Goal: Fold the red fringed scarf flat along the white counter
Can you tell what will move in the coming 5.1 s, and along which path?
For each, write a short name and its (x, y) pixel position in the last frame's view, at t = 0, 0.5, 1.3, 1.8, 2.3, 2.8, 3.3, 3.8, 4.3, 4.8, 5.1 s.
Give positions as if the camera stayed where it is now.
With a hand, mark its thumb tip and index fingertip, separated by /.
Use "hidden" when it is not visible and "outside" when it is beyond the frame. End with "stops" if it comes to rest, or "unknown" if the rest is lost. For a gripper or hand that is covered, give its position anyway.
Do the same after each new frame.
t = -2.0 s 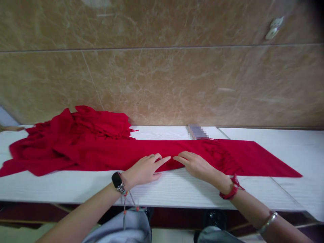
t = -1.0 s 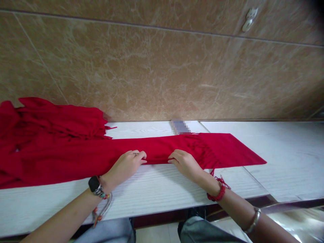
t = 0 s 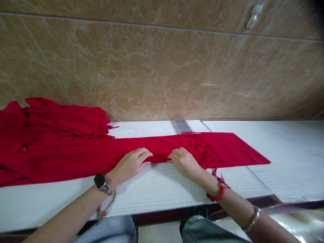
left hand: (150, 161)/(152, 157) (151, 164)/(154, 163) (148, 167)/(154, 163) (150, 168)/(158, 166) (150, 171)/(150, 155) (162, 156)/(166, 146) (165, 149)/(170, 143) (151, 172)/(158, 156) (152, 175)/(156, 156) (144, 162)/(151, 156) (140, 160)/(146, 161)
right hand: (168, 159)/(170, 162) (169, 159)/(169, 161) (182, 167)/(177, 167) (182, 166)/(171, 161) (182, 167)/(167, 159) (179, 166)/(168, 159) (178, 167)/(167, 160) (174, 165)/(166, 161) (166, 166)/(159, 164) (170, 161)/(161, 156) (167, 163)/(165, 164)

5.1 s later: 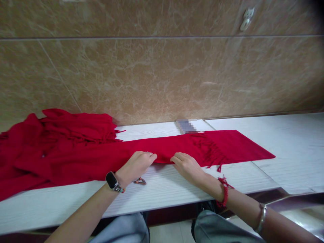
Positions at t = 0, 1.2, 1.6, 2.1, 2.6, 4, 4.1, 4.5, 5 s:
left hand: (149, 160)/(154, 161) (151, 163)/(151, 161) (136, 166)/(141, 166) (132, 167)/(137, 168) (132, 166)/(137, 162) (131, 167)/(138, 163) (135, 167)/(143, 162) (133, 163)/(139, 152) (135, 160)/(140, 151)
right hand: (174, 162)/(172, 164) (165, 160)/(166, 161) (168, 163)/(160, 161) (155, 166)/(150, 161) (148, 163)/(145, 160) (146, 174)/(145, 175) (146, 174)/(144, 175) (146, 172)/(141, 171) (147, 173)/(141, 172)

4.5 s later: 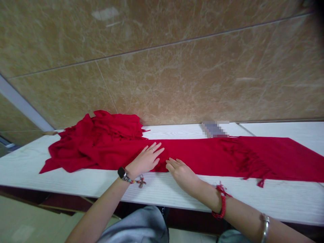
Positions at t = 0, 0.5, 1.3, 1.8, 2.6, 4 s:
left hand: (158, 159)/(163, 150) (159, 157)/(164, 149) (163, 163)/(171, 157) (171, 151)/(176, 145) unknown
right hand: (170, 170)/(165, 168) (171, 170)/(165, 168) (180, 170)/(176, 168) (180, 170)/(176, 170) (189, 176)/(178, 167) (185, 173)/(180, 158)

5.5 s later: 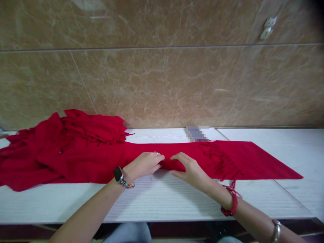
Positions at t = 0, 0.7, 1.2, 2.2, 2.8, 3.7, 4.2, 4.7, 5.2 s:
left hand: (160, 165)/(161, 164) (164, 167)/(165, 166) (164, 166)/(163, 166) (167, 165)/(171, 158) (175, 159)/(179, 150) (162, 175)/(167, 173) (148, 172)/(153, 173) (139, 170)/(144, 171) (136, 169)/(139, 170)
right hand: (172, 169)/(170, 161) (177, 167)/(174, 167) (180, 165)/(181, 169) (185, 177)/(181, 180) (183, 178)/(181, 180) (184, 172)/(182, 175) (182, 178)/(177, 177) (164, 177)/(163, 177) (154, 171)/(150, 169)

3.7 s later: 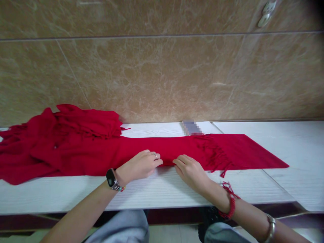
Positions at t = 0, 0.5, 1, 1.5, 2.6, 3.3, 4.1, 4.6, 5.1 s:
left hand: (155, 167)/(160, 166) (142, 164)/(147, 166) (133, 163)/(138, 164) (130, 162)/(133, 163) (125, 163)/(129, 160) (123, 157)/(126, 156) (123, 167)/(128, 170) (125, 161)/(128, 164) (125, 158)/(130, 156)
right hand: (177, 164)/(174, 167) (175, 170)/(170, 169) (158, 169)/(156, 169) (148, 164)/(144, 162) (138, 164)/(136, 164) (137, 164)/(138, 157) (141, 171)/(139, 172) stops

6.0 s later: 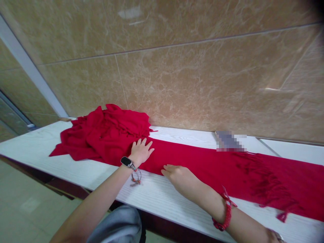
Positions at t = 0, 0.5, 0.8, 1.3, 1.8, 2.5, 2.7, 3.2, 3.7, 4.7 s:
left hand: (154, 149)/(154, 142) (157, 150)/(157, 143) (162, 156)/(167, 149) (160, 157)/(165, 151) (158, 159)/(168, 153) (174, 159)/(170, 144) (174, 159)/(169, 145) (170, 177)/(172, 153) (170, 169)/(169, 150) unknown
right hand: (170, 175)/(163, 175) (170, 174)/(161, 172) (168, 175)/(163, 163) (172, 170)/(165, 162) (179, 181)/(177, 162) (196, 160)/(194, 150) (196, 158)/(197, 148) (178, 171)/(182, 154) (187, 169)/(188, 153) (187, 174)/(189, 157)

